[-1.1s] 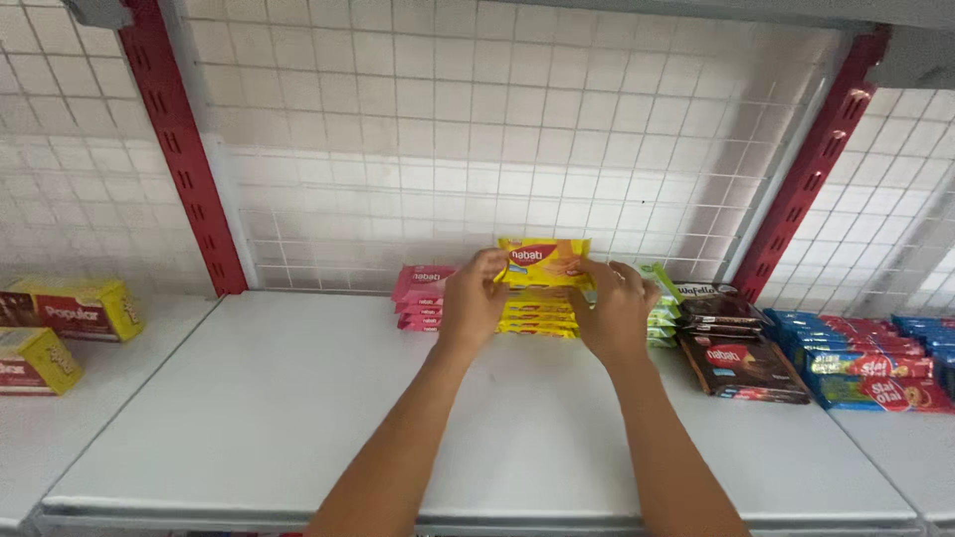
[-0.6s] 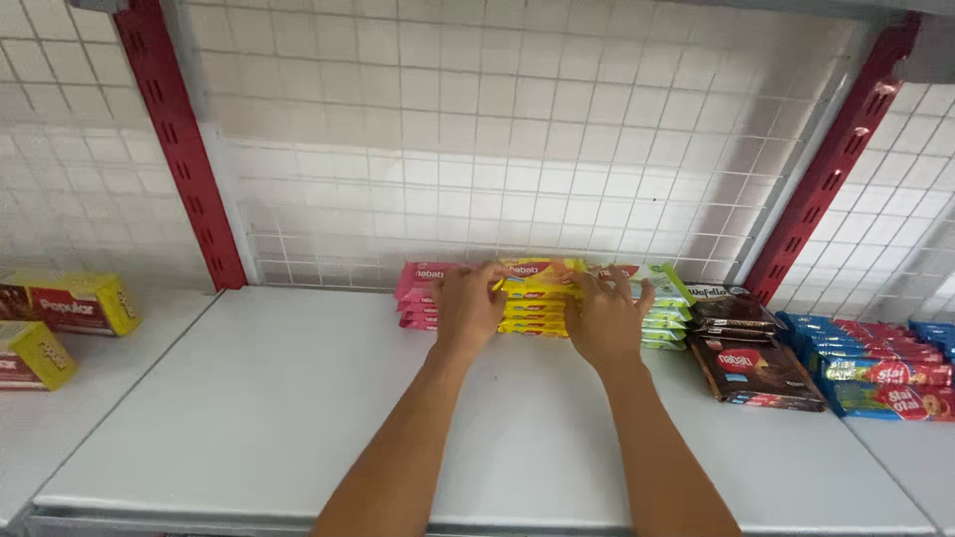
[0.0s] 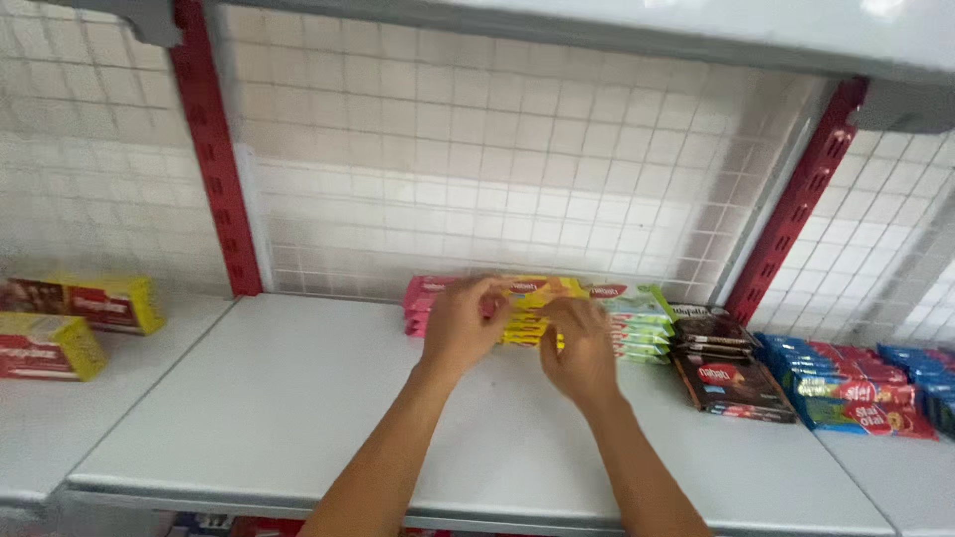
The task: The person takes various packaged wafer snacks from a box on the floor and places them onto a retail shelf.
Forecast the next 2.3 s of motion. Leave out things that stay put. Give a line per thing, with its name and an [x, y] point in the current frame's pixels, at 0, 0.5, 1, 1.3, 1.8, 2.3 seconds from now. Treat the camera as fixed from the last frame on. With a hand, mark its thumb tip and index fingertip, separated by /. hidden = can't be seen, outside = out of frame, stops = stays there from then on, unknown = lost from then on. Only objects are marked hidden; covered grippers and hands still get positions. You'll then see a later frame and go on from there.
left hand: [514, 297]/[511, 282] outside outside outside outside outside
right hand: [550, 333]/[538, 316] outside outside outside outside outside

